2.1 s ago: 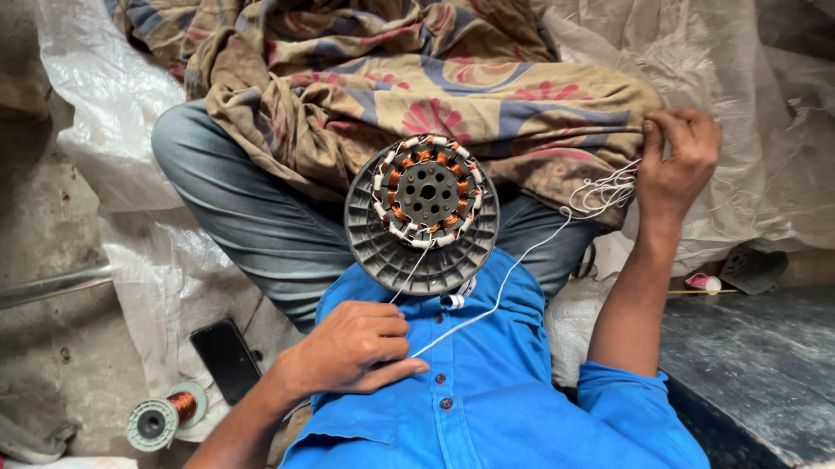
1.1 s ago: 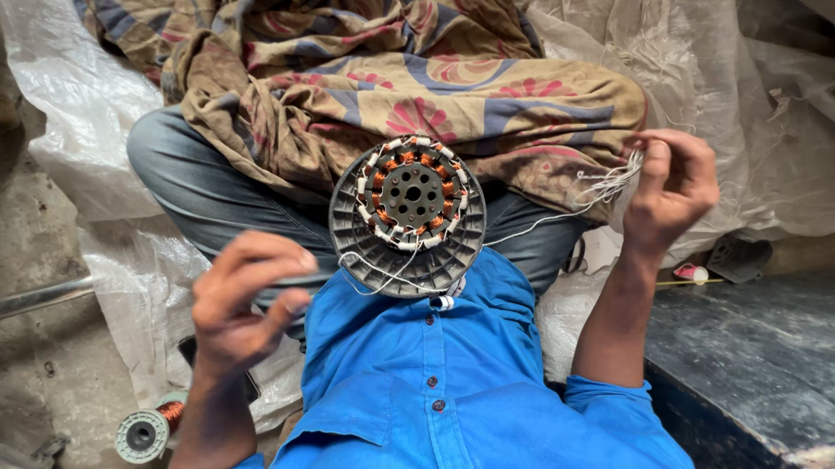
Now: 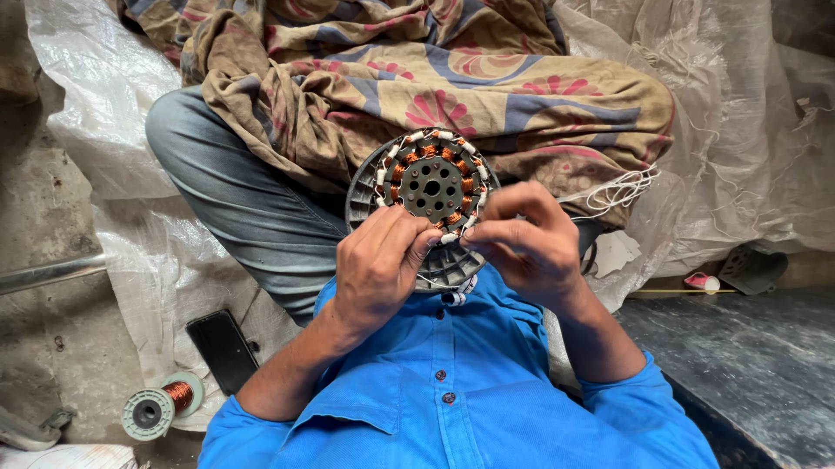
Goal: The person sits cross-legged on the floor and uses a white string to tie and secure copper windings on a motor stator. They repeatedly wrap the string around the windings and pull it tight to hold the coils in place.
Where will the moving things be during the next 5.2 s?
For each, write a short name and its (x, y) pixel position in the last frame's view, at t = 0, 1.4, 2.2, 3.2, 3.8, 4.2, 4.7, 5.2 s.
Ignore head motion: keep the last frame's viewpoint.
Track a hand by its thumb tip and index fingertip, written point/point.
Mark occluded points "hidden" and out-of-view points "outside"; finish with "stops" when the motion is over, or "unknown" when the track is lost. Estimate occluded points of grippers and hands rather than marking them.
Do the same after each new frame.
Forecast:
white string: (594, 198) (598, 195) (549, 235) (537, 231) (491, 263) (548, 209) (492, 225) (519, 200)
left hand: (439, 231)/(425, 228) (427, 249)/(426, 229) (462, 313)/(461, 302) (400, 285)/(428, 308) (407, 302)/(429, 314) (397, 321)/(420, 328) (399, 290)/(414, 311) (398, 281)/(428, 292)
right hand: (466, 242)/(475, 232) (447, 209)/(442, 194) (415, 408)/(373, 403) (597, 172)/(621, 152) (484, 228)/(496, 211) (824, 118)/(801, 132) (487, 230)/(502, 218) (536, 206)/(554, 179)

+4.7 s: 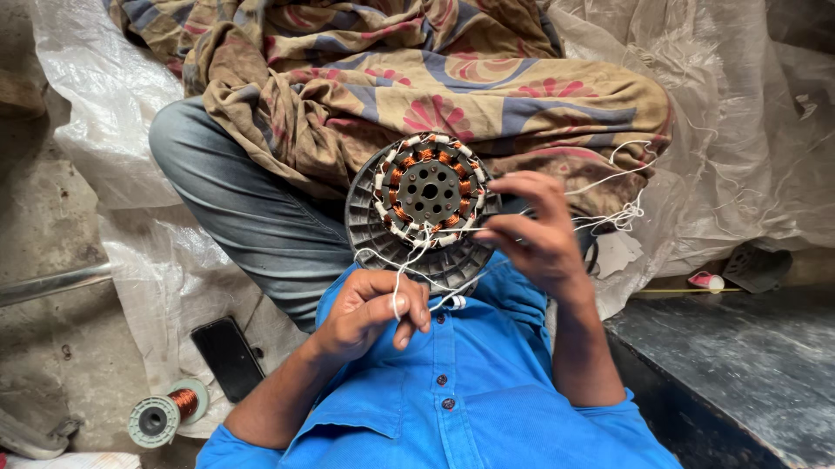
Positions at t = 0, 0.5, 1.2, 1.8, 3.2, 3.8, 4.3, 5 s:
white string: (489, 231) (515, 204) (499, 202) (513, 206) (516, 190) (519, 191) (516, 184) (539, 181)
left hand: (397, 298)/(414, 318) (397, 289)/(428, 299) (403, 287)/(434, 299) (405, 291)/(433, 304) (411, 311)/(443, 311) (403, 224)/(430, 218) (426, 246)/(415, 225) (430, 252)/(422, 228)
right hand: (485, 235)/(500, 222) (533, 209)/(550, 181) (487, 238)/(498, 213) (515, 241)/(530, 204) (441, 290)/(446, 248) (450, 267)/(439, 251) (451, 259)/(455, 252) (445, 219)/(434, 220)

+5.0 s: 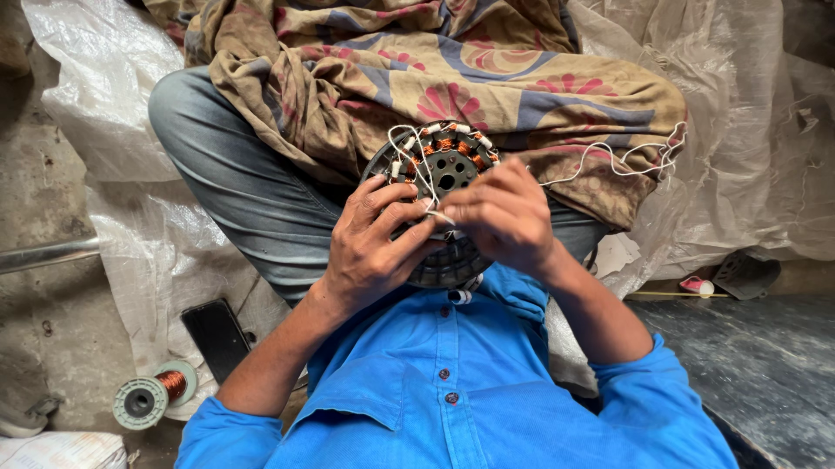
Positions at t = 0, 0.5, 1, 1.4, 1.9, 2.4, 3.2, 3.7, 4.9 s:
white string: (561, 180) (564, 176) (585, 155) (535, 194) (587, 169) (589, 228) (596, 208) (586, 204) (611, 165)
left hand: (441, 245)/(436, 219) (443, 245)/(445, 216) (442, 247)/(443, 216) (443, 246)/(445, 216) (444, 246)/(446, 215) (440, 247)/(445, 217) (446, 223)/(441, 210) (434, 231)/(444, 217) (440, 52)/(452, 26)
right hand: (459, 211)/(449, 212) (446, 187)/(451, 174) (485, 210)/(503, 180) (549, 193)/(551, 194) (502, 233)/(523, 201) (483, 349)/(492, 338) (454, 325)/(456, 321) (423, 343)/(428, 330) (467, 70)/(481, 64)

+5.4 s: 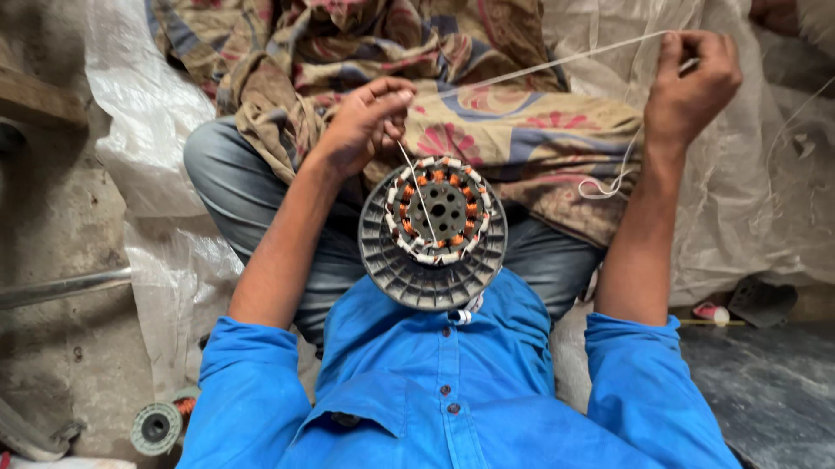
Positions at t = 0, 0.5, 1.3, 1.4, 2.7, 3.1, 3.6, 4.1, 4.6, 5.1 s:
white string: (561, 63) (481, 68) (427, 138) (440, 141) (349, 127) (335, 107) (334, 133) (319, 138) (322, 123) (323, 122)
copper-wound motor stator on black base: (437, 211) (437, 211) (437, 211) (437, 211) (437, 211) (437, 211) (437, 211) (437, 211) (437, 211) (438, 192)
left hand: (407, 95)/(414, 90) (427, 71)/(441, 85) (393, 154)/(391, 103) (416, 167)/(421, 141) (430, 217)/(436, 196) (207, 59)/(99, 22) (347, 183)/(349, 176) (400, 334)/(399, 287) (441, 268)/(442, 248) (439, 230)/(436, 221)
right hand: (664, 40)/(666, 41) (501, 66)/(508, 58) (450, 142)/(459, 128) (448, 144)/(458, 132) (471, 179)/(477, 163) (534, 163)/(538, 153) (514, 172)/(518, 154) (526, 229)/(513, 210) (478, 251)/(474, 233) (470, 243)/(483, 232)

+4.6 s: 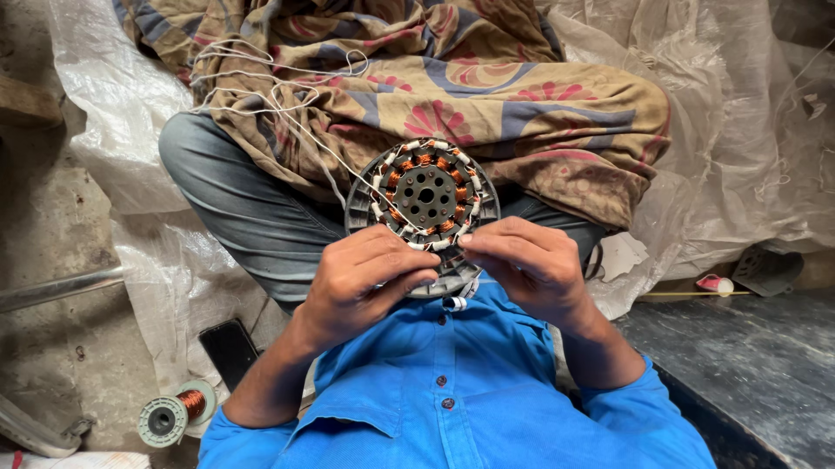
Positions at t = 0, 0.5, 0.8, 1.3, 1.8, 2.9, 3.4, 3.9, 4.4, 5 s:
white string: (300, 130) (301, 128) (299, 123) (298, 124) (295, 124) (300, 124) (313, 136) (410, 231) (379, 198) (382, 193)
left hand: (433, 278)/(432, 258) (431, 236)/(427, 227) (410, 221)/(401, 202) (413, 239)/(408, 222) (413, 240)/(408, 224) (431, 262)/(428, 251) (418, 312)/(425, 311) (397, 250)/(403, 247) (416, 231)/(412, 234) (409, 229)/(405, 218)
right hand: (472, 257)/(467, 240) (463, 249)/(477, 239) (482, 207)/(485, 204) (455, 202)/(464, 196) (449, 202)/(457, 196) (429, 356)/(408, 329) (445, 311)/(435, 270) (810, 140)/(810, 142) (494, 232)/(509, 218) (541, 210)/(556, 186)

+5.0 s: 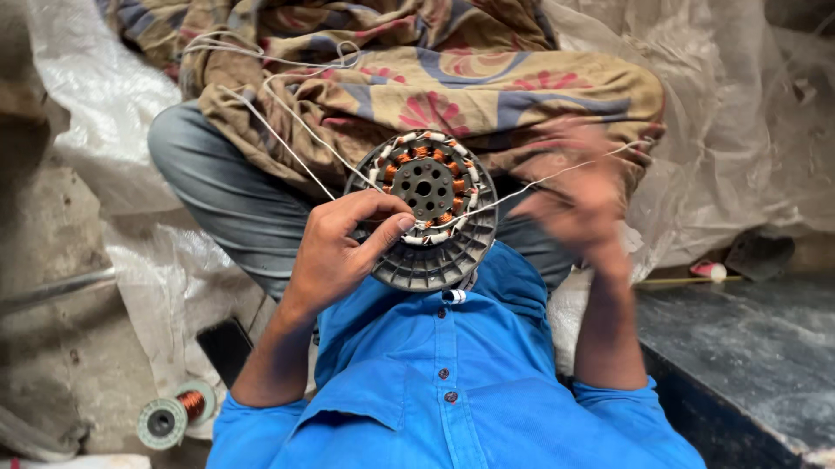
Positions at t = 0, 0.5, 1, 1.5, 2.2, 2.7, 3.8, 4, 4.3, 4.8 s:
white string: (378, 189) (432, 235) (440, 227) (400, 213) (445, 234) (492, 218) (516, 183) (479, 218) (556, 200) (554, 200)
left hand: (407, 226)/(403, 214) (385, 219)/(383, 208) (391, 221)/(388, 212) (406, 238)/(406, 226) (409, 231)/(408, 215) (430, 239)/(424, 222) (421, 254)/(423, 240) (419, 252)/(420, 239) (401, 255)/(418, 237) (408, 253)/(419, 238)
right hand: (539, 204)/(554, 179) (719, 124)/(802, 104) (681, 137)/(683, 146) (477, 252)/(489, 233) (498, 237)/(512, 226) (507, 231)/(519, 204) (590, 172)/(612, 162) (476, 231)/(492, 205) (470, 233)/(479, 220) (475, 241)/(483, 225)

